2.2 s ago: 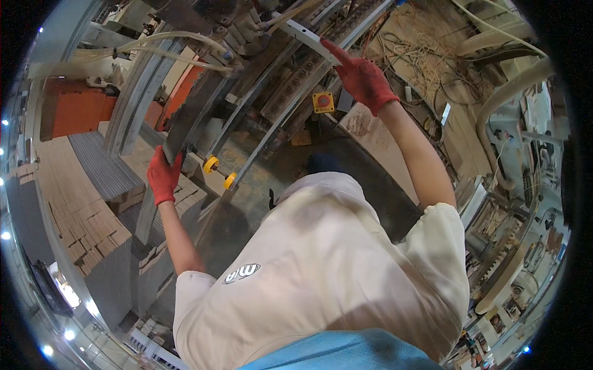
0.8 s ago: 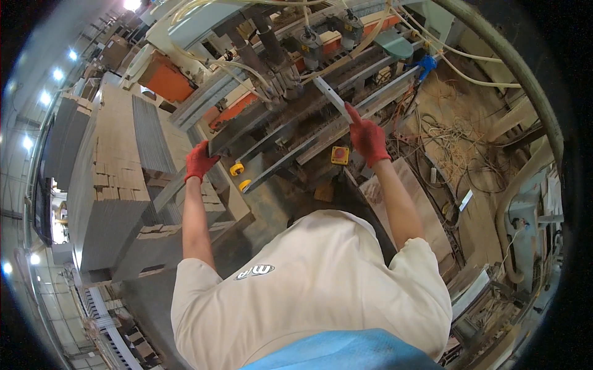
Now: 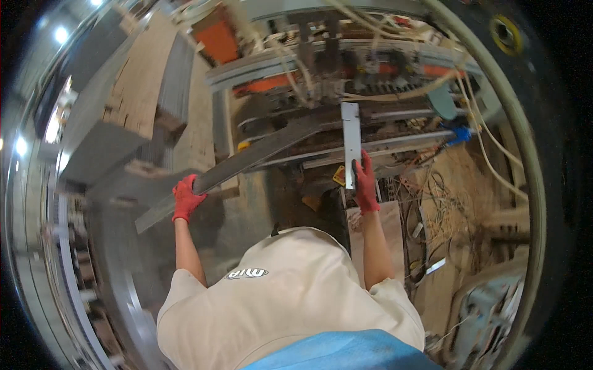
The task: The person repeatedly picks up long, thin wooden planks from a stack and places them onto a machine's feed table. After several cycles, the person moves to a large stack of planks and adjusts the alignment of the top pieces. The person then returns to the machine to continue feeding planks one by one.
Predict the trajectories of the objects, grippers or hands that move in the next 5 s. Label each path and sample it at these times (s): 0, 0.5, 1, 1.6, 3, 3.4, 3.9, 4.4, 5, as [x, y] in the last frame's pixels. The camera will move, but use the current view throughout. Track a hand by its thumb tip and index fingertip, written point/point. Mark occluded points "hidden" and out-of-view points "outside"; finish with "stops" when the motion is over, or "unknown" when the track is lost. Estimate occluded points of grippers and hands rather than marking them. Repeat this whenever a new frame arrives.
long grey wooden plank: [232, 166] [223, 277] [263, 340] outside hidden hidden hidden hidden hidden
left hand: [205, 196]/[196, 177] [205, 297]/[198, 301] [295, 351]/[288, 359] [260, 368]/outside outside outside [177, 331]/[196, 326] [111, 210]/[120, 209] [73, 157]/[79, 145]
right hand: [357, 161]/[361, 150] [256, 216]/[255, 217] [224, 253]/[226, 254] [283, 292]/[286, 291] [184, 317]/[167, 309] [150, 316]/[119, 320] [131, 329]/[113, 330] [88, 206]/[79, 203] [123, 67]/[117, 67]

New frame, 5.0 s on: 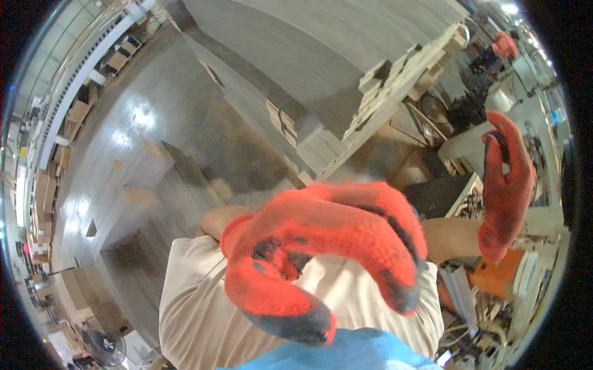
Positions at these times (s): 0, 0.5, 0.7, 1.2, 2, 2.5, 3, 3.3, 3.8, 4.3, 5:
left hand: [328, 336]/[374, 305] [539, 120]/[520, 86] unknown
right hand: [497, 141]/[493, 115] [505, 46]/[504, 33] [505, 29]/[504, 20] unknown

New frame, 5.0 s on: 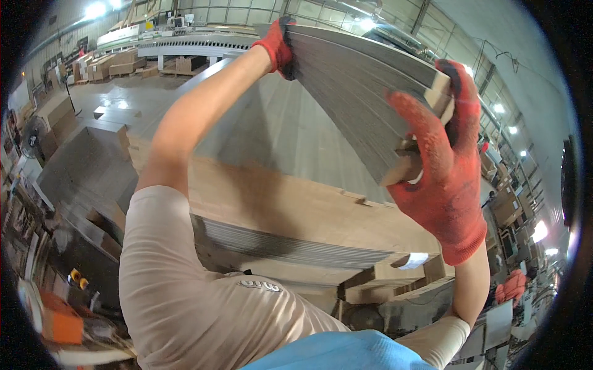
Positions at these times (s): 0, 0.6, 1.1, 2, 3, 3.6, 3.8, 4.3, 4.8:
bundle of grey planks: [343, 83] [208, 74] [167, 84] [152, 97] [158, 96] [161, 94] [339, 173] stops
left hand: [301, 18]/[313, 31] [224, 41]/[238, 53] [210, 53]/[218, 63] [201, 63]/[207, 72] [208, 64]/[224, 69] [149, 97]/[167, 92] [131, 141]/[142, 144] [122, 138]/[128, 137] [160, 94]/[167, 94]
right hand: [414, 152]/[398, 96] [182, 134]/[161, 96] [116, 136]/[96, 115] [106, 153]/[91, 137] [108, 154]/[98, 138] [96, 173]/[86, 176] [113, 191]/[108, 192] [163, 263]/[169, 269] [176, 205]/[179, 210]

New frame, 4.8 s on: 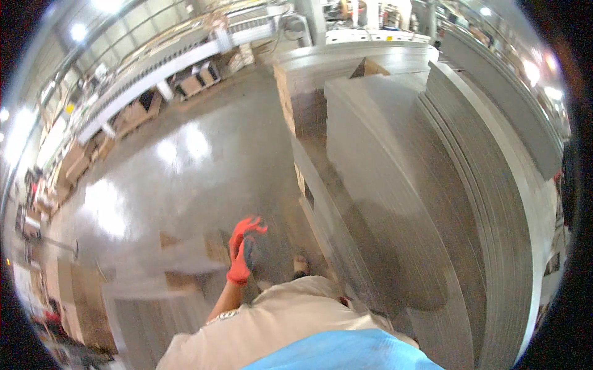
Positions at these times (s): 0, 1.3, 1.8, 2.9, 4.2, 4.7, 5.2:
narrow stack of grey planks: [516, 99] [516, 99] [516, 99] [513, 90] [496, 104] [496, 110] [488, 80]
left hand: [251, 241]/[255, 223] [277, 58]/[282, 58] [336, 46]/[344, 44] [465, 64]/[485, 67] [484, 84]/[502, 90] [484, 85]/[508, 96] [482, 84]/[504, 90]
right hand: [337, 298]/[340, 299] [282, 166]/[282, 170] [364, 71]/[366, 75] [476, 51]/[487, 58] [468, 79]/[478, 91] [470, 96]/[483, 107] [449, 56]/[465, 63]

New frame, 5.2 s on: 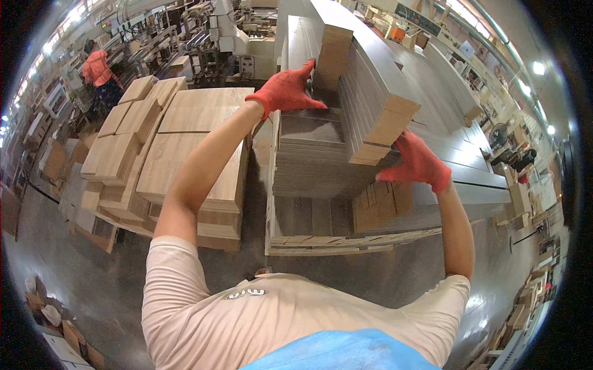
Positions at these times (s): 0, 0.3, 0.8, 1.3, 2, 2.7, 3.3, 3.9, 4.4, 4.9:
narrow stack of grey planks: [371, 83] [371, 82] [365, 67] [363, 56] [360, 52] [373, 54] [342, 41] stops
left hand: [324, 107]/[313, 59] [323, 96]/[314, 57] [323, 91]/[314, 54] [324, 90]/[313, 57] [342, 98]/[313, 45] [346, 99]/[319, 48] [339, 97]/[306, 50] [406, 190]/[419, 167] [456, 225]/[458, 215] [473, 181]/[464, 194]
right hand: [380, 179]/[372, 133] [376, 163]/[373, 137] [368, 133]/[375, 129] [358, 110]/[371, 114] [359, 106]/[375, 108] [377, 111]/[385, 107] [422, 137]/[432, 136] [463, 320]/[463, 323] [453, 306]/[449, 310] [444, 292]/[443, 296]

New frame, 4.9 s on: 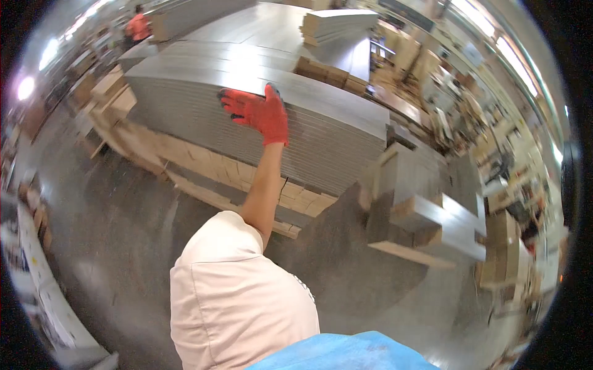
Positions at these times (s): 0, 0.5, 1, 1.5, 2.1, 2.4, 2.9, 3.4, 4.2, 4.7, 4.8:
long grey wooden plank: hidden hidden hidden hidden [342, 9] [354, 13] [393, 29] [372, 40] [358, 58] [349, 54] [350, 54]
left hand: [267, 85]/[224, 93] [304, 119]/[263, 110] [409, 160]/[412, 149] [387, 72]/[387, 62] [348, 15]/[338, 6] [353, 17]/[355, 9] [393, 28]/[396, 24] [386, 59]/[383, 56] [364, 62]/[357, 59] [354, 57]/[348, 56] [354, 57]/[348, 56]
right hand: [314, 314]/[312, 318] [382, 288]/[381, 293] [374, 198]/[370, 200] [387, 148]/[383, 149] [398, 95]/[395, 94] [401, 59]/[399, 56] [392, 46]/[388, 35] [389, 58]/[386, 51] [387, 58]/[388, 55] [381, 53]/[378, 47] [381, 53]/[376, 47]

